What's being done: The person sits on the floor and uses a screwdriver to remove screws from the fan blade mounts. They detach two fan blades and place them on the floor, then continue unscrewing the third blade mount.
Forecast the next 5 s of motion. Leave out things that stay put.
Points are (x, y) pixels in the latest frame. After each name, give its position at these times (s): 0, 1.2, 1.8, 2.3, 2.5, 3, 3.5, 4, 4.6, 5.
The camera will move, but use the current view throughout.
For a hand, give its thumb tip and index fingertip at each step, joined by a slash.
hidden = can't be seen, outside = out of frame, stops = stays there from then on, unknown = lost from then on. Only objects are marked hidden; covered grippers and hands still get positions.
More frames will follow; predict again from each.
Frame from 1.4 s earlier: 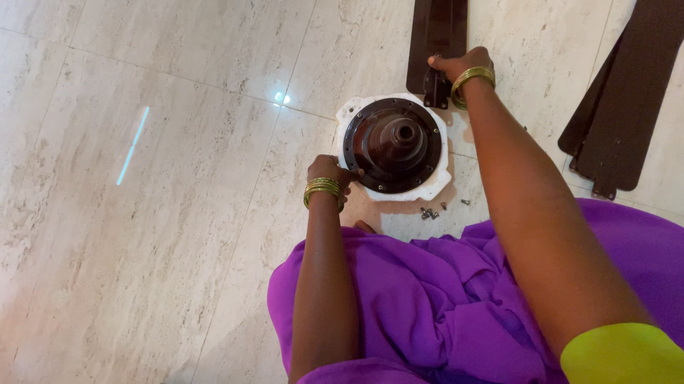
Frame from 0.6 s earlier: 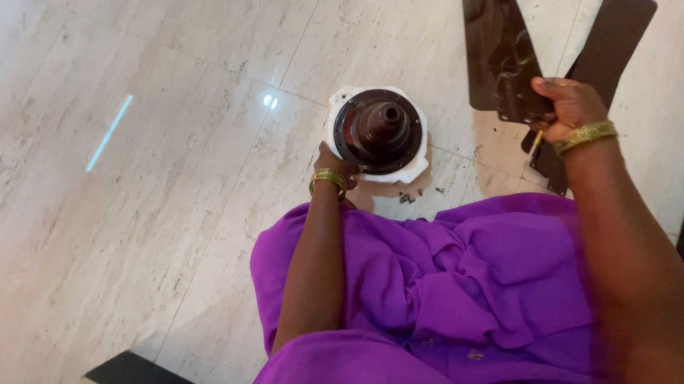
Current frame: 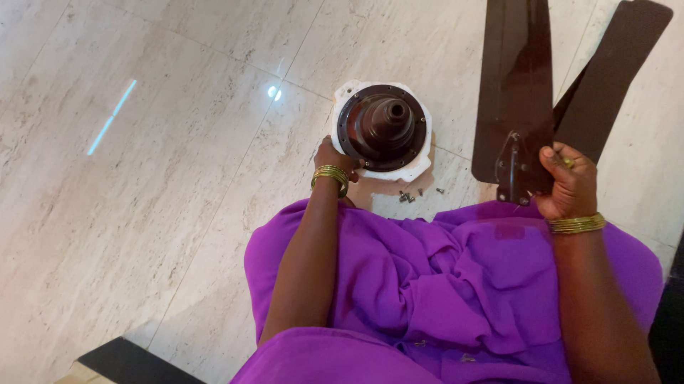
brown fan blade: (516, 85) (310, 115) (179, 134) (233, 146) (239, 146) (240, 146) (226, 149) (234, 155) (246, 162) (245, 161)
yellow-handled screwdriver: (565, 164) (470, 173) (471, 175) (461, 174) (458, 174) (454, 173) (459, 177) (463, 179) (455, 174) (460, 171)
left hand: (362, 162)/(330, 136) (299, 114)/(298, 112) (227, 142)/(217, 158) (262, 162)/(259, 163) (264, 160)/(262, 162) (247, 138)/(227, 148) (309, 150)/(289, 79) (309, 162)/(287, 96) (320, 179)/(301, 106) (323, 175)/(302, 98)
right hand: (545, 150)/(540, 148) (454, 162)/(445, 162) (448, 168)/(447, 167) (439, 174)/(440, 172) (437, 173)/(438, 172) (432, 172)/(434, 171) (439, 177)/(438, 174) (444, 180)/(443, 177) (435, 174)/(437, 172) (444, 171)/(448, 169)

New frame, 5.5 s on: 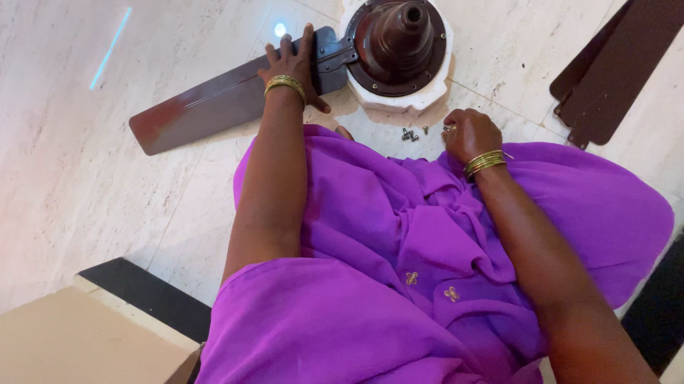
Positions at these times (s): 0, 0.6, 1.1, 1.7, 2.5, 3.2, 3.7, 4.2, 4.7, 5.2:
brown fan blade: (237, 96) (225, 104) (222, 102) (223, 91) (220, 94) (226, 88) (236, 88) stops
yellow-handled screwdriver: (451, 130) (451, 134) (449, 137) (451, 136) (449, 136) (462, 126) (441, 132) (433, 124) (371, 117) (343, 124)
small metal screw: (445, 132) hidden hidden hidden hidden (440, 124) (414, 130) (400, 119) hidden hidden
left hand: (325, 115)/(307, 23) (312, 114)/(302, 33) (309, 113)/(306, 36) (311, 111)/(312, 32) (309, 111)/(310, 29) (326, 109)/(317, 37) (416, 134)/(415, 124) (398, 104)/(398, 100) (324, 36)/(324, 27) (330, 41)/(328, 37)
right hand: (445, 134)/(448, 124) (442, 141)/(447, 131) (442, 142)/(446, 134) (446, 141)/(446, 136) (447, 139)/(445, 135) (441, 127)/(443, 123) (415, 133)/(421, 124) (406, 122)/(412, 117) (360, 119)/(361, 94) (330, 129)/(331, 83)

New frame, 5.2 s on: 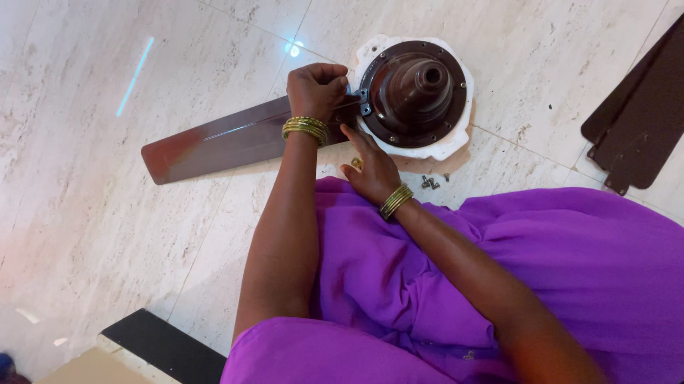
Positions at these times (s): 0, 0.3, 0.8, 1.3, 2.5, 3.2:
left hand: (345, 79)/(342, 74) (348, 90)/(350, 81) (352, 92)/(353, 82) (350, 94)/(351, 84) (355, 96)/(353, 89) (358, 94)/(356, 90)
right hand: (343, 168)/(345, 123) (337, 162)/(344, 122) (341, 167)/(341, 126) (342, 166)/(341, 126) (343, 164)/(344, 131) (345, 165)/(345, 143)

